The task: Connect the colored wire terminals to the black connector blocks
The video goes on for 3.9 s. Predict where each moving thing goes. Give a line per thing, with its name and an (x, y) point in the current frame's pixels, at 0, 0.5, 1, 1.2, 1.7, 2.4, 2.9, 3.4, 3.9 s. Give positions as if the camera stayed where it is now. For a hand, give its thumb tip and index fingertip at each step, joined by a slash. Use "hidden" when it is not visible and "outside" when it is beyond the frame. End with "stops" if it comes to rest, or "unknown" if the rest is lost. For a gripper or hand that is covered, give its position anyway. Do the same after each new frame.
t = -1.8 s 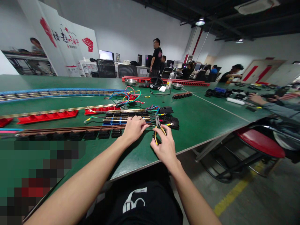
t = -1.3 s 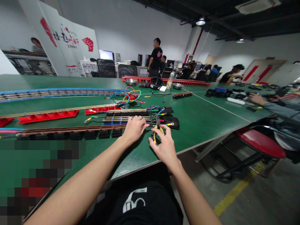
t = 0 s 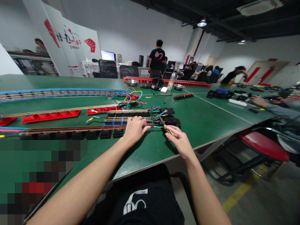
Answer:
left hand: (150, 127)/(146, 127) (149, 127)/(146, 126) (149, 127)/(146, 126) (149, 127)/(146, 126) (149, 127)/(146, 127) (149, 127)/(147, 127) (151, 130)/(142, 116) stops
right hand: (166, 134)/(164, 127) (168, 135)/(172, 127) (169, 135)/(173, 126) (170, 135)/(172, 126) (170, 136)/(174, 124) (173, 135)/(175, 123) stops

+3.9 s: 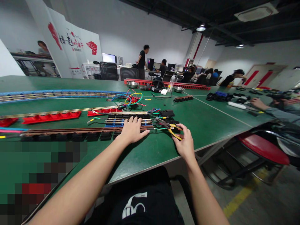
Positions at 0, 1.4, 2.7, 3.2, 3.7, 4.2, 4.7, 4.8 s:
right hand: (174, 135)/(176, 125) (176, 137)/(174, 126) (170, 134)/(176, 124) (167, 135)/(173, 127) (167, 134)/(173, 129) (165, 136)/(170, 129) (167, 134)/(168, 132) (167, 133)/(166, 134)

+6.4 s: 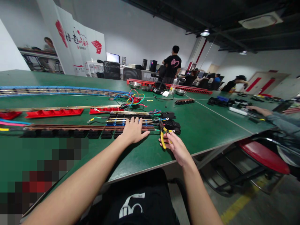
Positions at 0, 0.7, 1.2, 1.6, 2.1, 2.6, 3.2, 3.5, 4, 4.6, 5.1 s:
yellow-handled pliers: (163, 133) (170, 132) (177, 143) (176, 143) (177, 141) (170, 142) (166, 141) (167, 140) (169, 139) (168, 139) (169, 142)
green wire with yellow ring terminal: (167, 131) (167, 131) (167, 131) (167, 131) (166, 130) (167, 127) (164, 126) (162, 126) (159, 126) (163, 126) (166, 128)
right hand: (167, 133)/(165, 135) (177, 131)/(170, 135) (185, 138)/(176, 146) (183, 136)/(173, 145) (187, 134)/(175, 143) (168, 148)/(171, 148) (162, 154)/(164, 150) (166, 153)/(165, 147) (172, 150)/(168, 145) (168, 148)/(166, 144) (167, 145)/(165, 149)

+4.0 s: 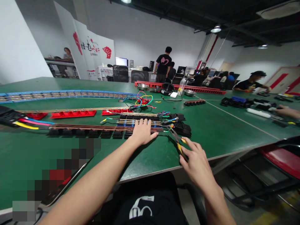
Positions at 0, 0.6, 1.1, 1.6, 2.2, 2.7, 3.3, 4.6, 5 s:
yellow-handled pliers: (179, 142) (178, 142) (179, 145) (175, 147) (178, 152) (176, 143) (173, 137) stops
green wire with yellow ring terminal: (169, 128) (172, 128) (176, 131) (175, 135) (177, 133) (177, 133) (177, 133) (179, 130) (179, 130)
right hand: (183, 154)/(178, 148) (178, 151)/(176, 147) (178, 148)/(176, 152) (175, 143)/(171, 142) (183, 147)/(180, 153) (178, 138)/(173, 146) (177, 134)/(171, 143) (175, 129)/(170, 134) (172, 132)/(169, 135)

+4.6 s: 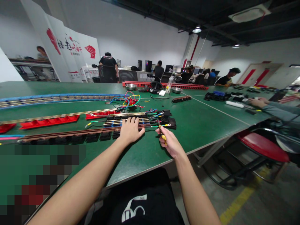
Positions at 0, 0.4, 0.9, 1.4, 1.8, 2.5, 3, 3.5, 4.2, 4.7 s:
yellow-handled pliers: (162, 133) (161, 135) (156, 131) (159, 130) (158, 129) (156, 130) (159, 129) (161, 130) (165, 128) (169, 130)
right hand: (161, 126)/(157, 131) (158, 129)/(156, 133) (152, 132)/(155, 135) (157, 131)/(158, 132) (155, 136)/(158, 134) (155, 140)/(152, 131) (157, 135)/(154, 129) (158, 133)/(157, 128) (166, 129)/(165, 125) (173, 133)/(174, 130)

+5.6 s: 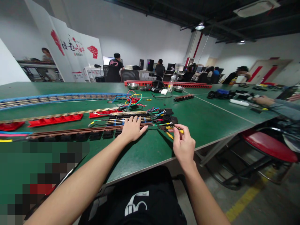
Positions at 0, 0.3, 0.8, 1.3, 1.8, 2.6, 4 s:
yellow-handled pliers: (170, 131) (166, 135) (160, 137) (159, 137) (163, 140) (165, 133) (175, 129)
green wire with yellow ring terminal: (164, 125) (163, 124) (162, 121) (160, 120) (161, 121) (161, 123) (156, 126)
right hand: (174, 129)/(174, 126) (162, 137)/(162, 129) (166, 144)/(154, 137) (169, 147)/(153, 140) (163, 146)/(157, 137) (162, 139)/(169, 130) (175, 135)/(180, 125)

